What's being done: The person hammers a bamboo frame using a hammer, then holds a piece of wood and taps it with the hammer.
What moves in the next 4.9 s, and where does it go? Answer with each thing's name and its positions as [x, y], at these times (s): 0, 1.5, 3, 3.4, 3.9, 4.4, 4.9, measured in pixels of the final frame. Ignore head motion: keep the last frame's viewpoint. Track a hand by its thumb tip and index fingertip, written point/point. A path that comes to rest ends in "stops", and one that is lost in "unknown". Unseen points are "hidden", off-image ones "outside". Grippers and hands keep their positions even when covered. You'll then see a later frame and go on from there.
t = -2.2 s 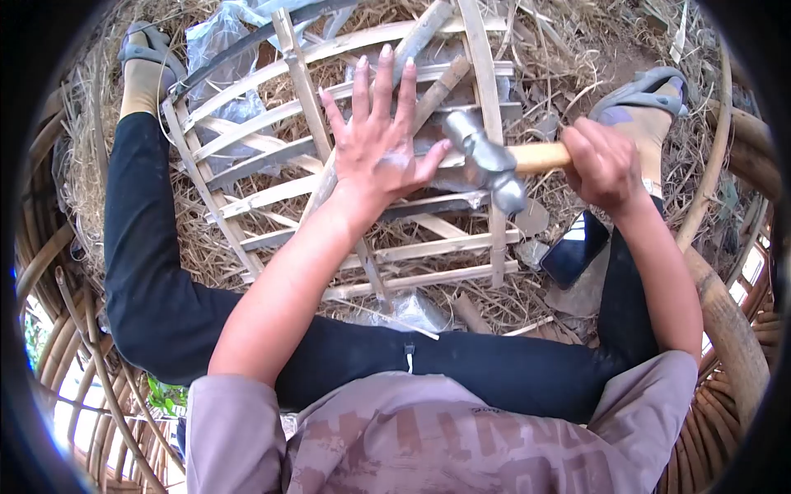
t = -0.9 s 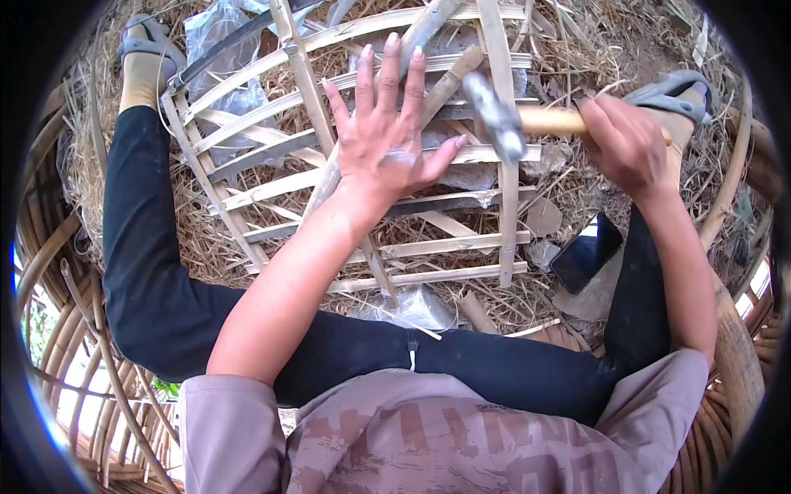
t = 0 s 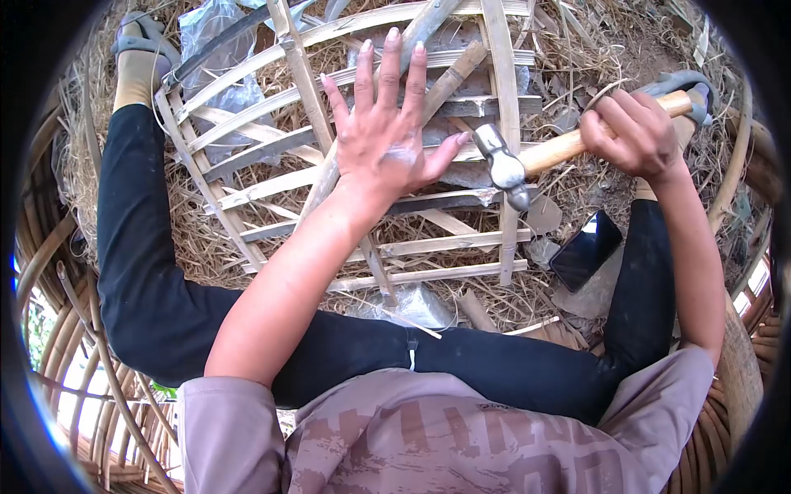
ball-peen hammer with wooden handle: [573, 143] [435, 187] [444, 190] [449, 196] [445, 192] [469, 200] [482, 199]
left hand: [456, 136]/[420, 45] [460, 120]/[424, 46] [456, 129]/[465, 71] unknown
right hand: [590, 118]/[591, 115] [470, 167]/[435, 170] [473, 155]/[440, 155] [477, 164]/[445, 167] [481, 164]/[449, 164] [504, 171]/[471, 167] [522, 178]/[498, 174]

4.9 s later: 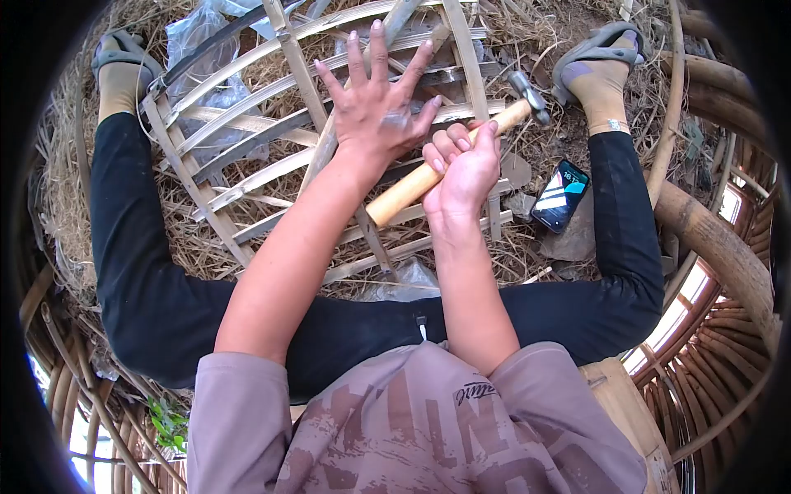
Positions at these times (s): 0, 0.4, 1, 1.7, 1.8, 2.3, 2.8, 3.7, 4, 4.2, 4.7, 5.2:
ball-peen hammer with wooden handle: [466, 142] [443, 131] [486, 133] [444, 121] [469, 127] [534, 102] [527, 79] [521, 87] [516, 78] [504, 103] [519, 102] [522, 95]
left hand: [438, 103]/[434, 48] [431, 99]/[430, 45] [438, 97]/[427, 37] [439, 99]/[403, 34] [440, 97]/[404, 33] [440, 99]/[405, 34] [436, 98]/[402, 30] [436, 100]/[403, 34] [431, 106]/[404, 37] [436, 102]/[399, 32] [429, 105]/[399, 36] [432, 101]/[402, 29]
right hand: [495, 119]/[475, 118] [448, 107]/[431, 122] [489, 122]/[466, 134] [449, 118]/[434, 124] [452, 115]/[443, 126] [521, 114]/[532, 111] [540, 79]/[538, 71] [523, 99]/[537, 89] [519, 92]/[529, 79] [514, 92]/[525, 87] [526, 95]/[537, 89] [529, 97]/[543, 87]

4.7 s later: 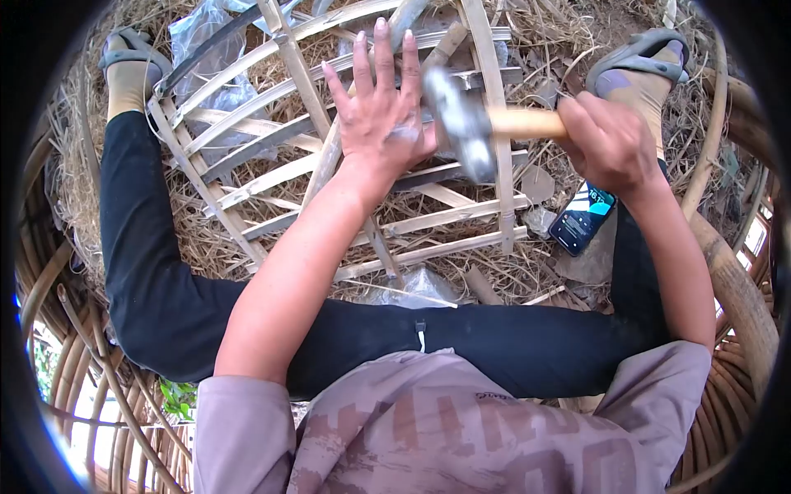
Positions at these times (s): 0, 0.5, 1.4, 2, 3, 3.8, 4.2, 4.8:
ball-peen hammer with wooden handle: [539, 123] [544, 116] [564, 144] [460, 173] [575, 212] [587, 218] [622, 176] [549, 93]
left hand: [444, 113]/[407, 36] [446, 108]/[411, 29] [455, 108]/[414, 32] [456, 107]/[413, 34] [427, 94]/[413, 67] [437, 63]/[400, 33] [442, 57]/[377, 1] [450, 83]/outside
right hand: [549, 115]/[562, 111] [553, 117]/[569, 109] [559, 138]/[549, 163] [504, 137]/[465, 143] [604, 191]/[579, 198] [611, 197]/[591, 207] [620, 180]/[595, 181] [541, 103]/[554, 95]

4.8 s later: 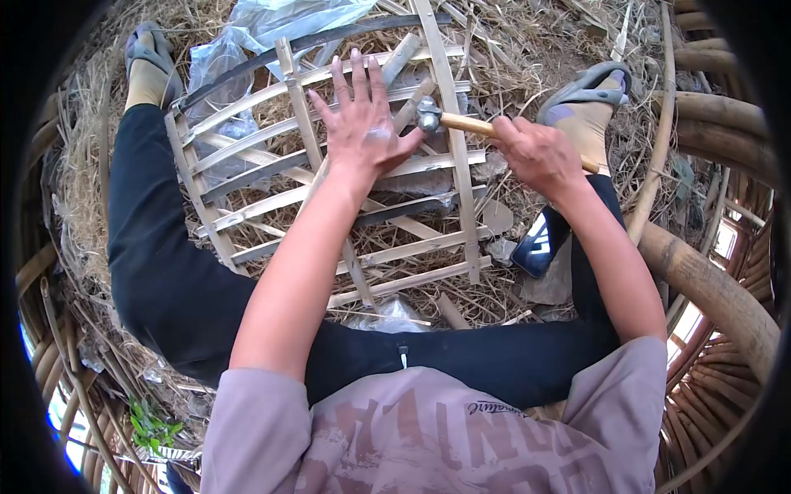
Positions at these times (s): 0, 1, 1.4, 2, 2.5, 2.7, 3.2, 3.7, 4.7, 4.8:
ball-peen hammer with wooden handle: [499, 131] [502, 122] [507, 121] [506, 129] [508, 134] [509, 119] [506, 120] [500, 141] [501, 124] [500, 112]
right hand: [493, 140]/[503, 132] [501, 125]/[515, 121] [502, 127]/[517, 120] [508, 111]/[510, 107] [504, 122]/[509, 117] [506, 117]/[514, 111] [510, 120]/[514, 115] [505, 131]/[506, 127] [498, 119]/[506, 111] [500, 114]/[509, 107]

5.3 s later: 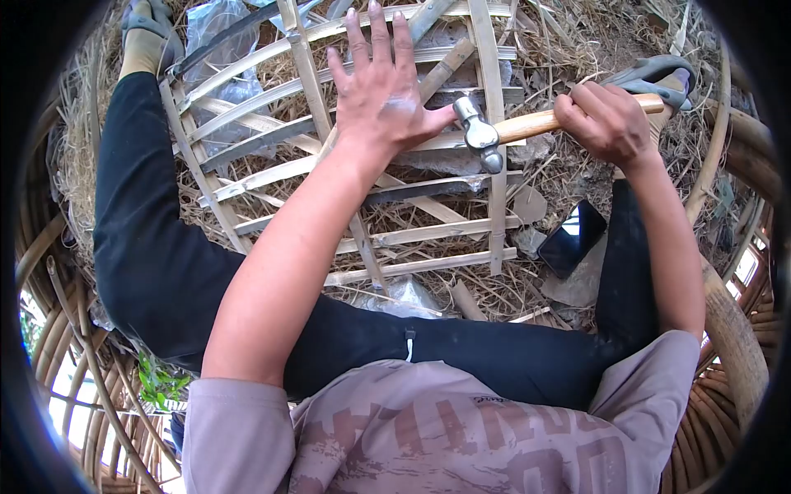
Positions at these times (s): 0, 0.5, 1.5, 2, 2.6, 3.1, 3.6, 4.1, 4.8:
ball-peen hammer with wooden handle: [556, 119] [555, 128] [567, 94] [559, 97] [547, 92] [560, 71] [563, 122] [558, 117] [565, 101]
left hand: [444, 110]/[480, 41] [459, 104]/[465, 33] [458, 106]/[475, 33] [452, 106]/[437, 14] [460, 108]/[476, 35] [459, 114]/[477, 41] [450, 106]/[398, 10] [450, 106]/[401, 16] [460, 112]/[454, 32]
right hand: [562, 107]/[564, 102] [558, 109]/[567, 106] [551, 72]/[578, 89] [541, 72]/[565, 83] [535, 81]/[561, 93] [552, 66]/[567, 74] [555, 113]/[581, 123] [543, 92]/[565, 103] [553, 80]/[571, 87]

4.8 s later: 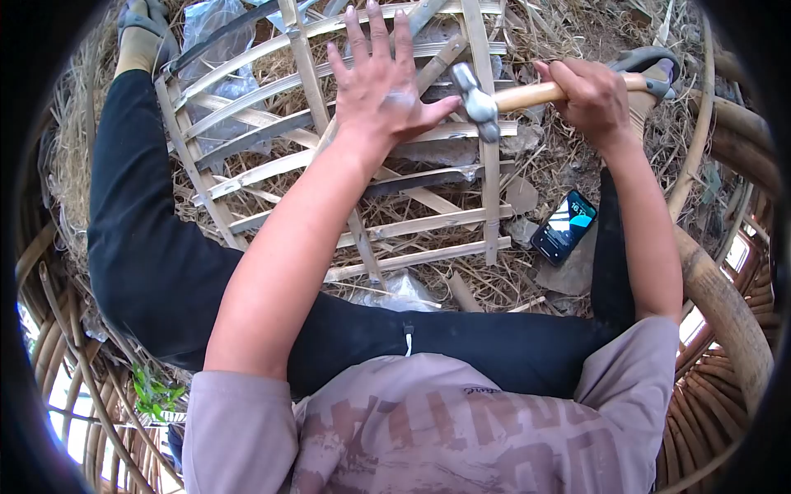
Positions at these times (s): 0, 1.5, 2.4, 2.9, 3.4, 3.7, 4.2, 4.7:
ball-peen hammer with wooden handle: [554, 91] [516, 188] [482, 138] [515, 130] [524, 134] [501, 132] [511, 134] [532, 116]
left hand: [454, 104]/[448, 28] [447, 126]/[450, 56] unknown
right hand: [541, 72]/[559, 78] [509, 181]/[498, 181] [478, 126]/[481, 127] [495, 128]/[498, 132] [510, 135]/[509, 149] [487, 129]/[491, 139] [503, 152]/[514, 138] [527, 127]/[544, 124]

